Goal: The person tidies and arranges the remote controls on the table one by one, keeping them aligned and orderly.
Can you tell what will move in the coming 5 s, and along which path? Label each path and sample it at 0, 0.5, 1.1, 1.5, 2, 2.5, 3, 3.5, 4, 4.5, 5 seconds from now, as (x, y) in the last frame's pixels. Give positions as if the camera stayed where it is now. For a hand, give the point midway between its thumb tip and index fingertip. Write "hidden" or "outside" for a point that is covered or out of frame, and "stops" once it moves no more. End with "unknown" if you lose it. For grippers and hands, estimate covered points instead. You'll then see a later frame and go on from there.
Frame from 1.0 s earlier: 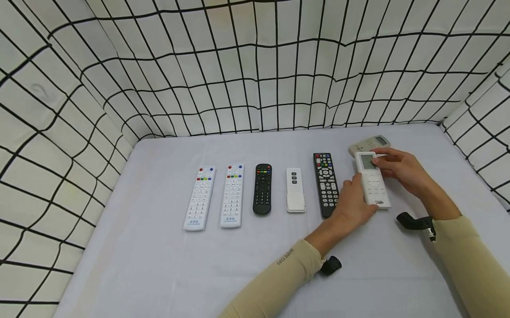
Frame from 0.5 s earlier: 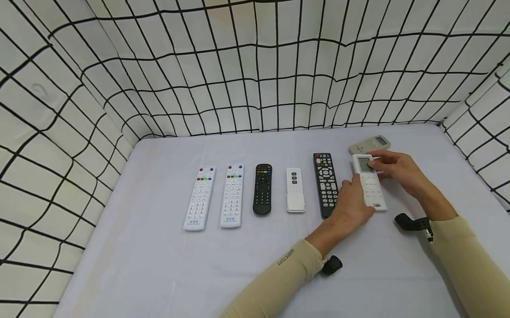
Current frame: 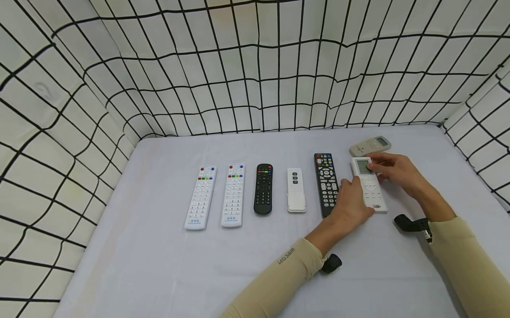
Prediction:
left hand: (355, 194) (354, 195) (355, 192) (356, 178) (354, 162) (352, 154) (350, 153) (349, 150) (348, 145) (361, 148) (365, 150)
right hand: (355, 161) (356, 163) (356, 161) (365, 153) (377, 145) (381, 141) (377, 139) (377, 137) (379, 131) (379, 131) (376, 138)

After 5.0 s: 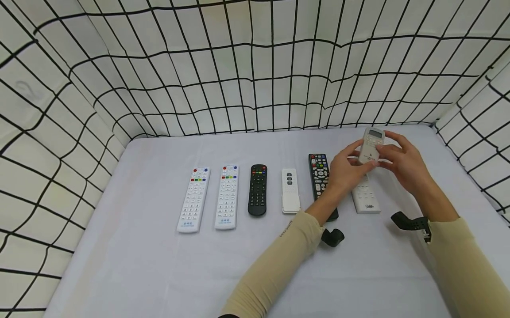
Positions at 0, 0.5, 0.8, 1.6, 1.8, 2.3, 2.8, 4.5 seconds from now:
small beige remote with LCD screen: (371, 146) (379, 152) (382, 156) (389, 166) (389, 168) (388, 172) (388, 174) (391, 178)
left hand: (359, 150) (364, 156) (368, 161) (376, 173) (377, 176) (377, 180) (377, 183) (382, 183)
right hand: (369, 138) (377, 145) (378, 149) (384, 159) (384, 162) (383, 167) (383, 169) (388, 169)

